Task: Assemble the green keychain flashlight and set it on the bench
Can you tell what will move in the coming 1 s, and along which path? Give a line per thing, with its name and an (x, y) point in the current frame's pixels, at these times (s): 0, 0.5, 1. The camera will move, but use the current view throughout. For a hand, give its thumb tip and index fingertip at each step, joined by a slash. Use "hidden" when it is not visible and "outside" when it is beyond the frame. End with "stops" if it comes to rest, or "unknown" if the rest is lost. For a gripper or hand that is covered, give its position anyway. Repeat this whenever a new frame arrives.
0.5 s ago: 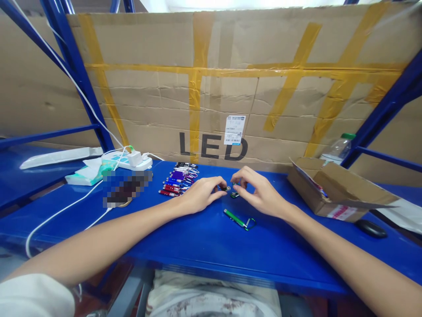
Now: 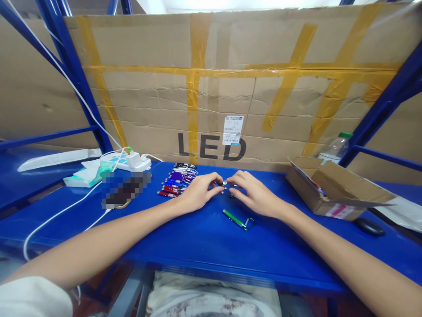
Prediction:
right hand: (230, 190)/(224, 186) (229, 203)/(230, 205) (231, 194)/(225, 194)

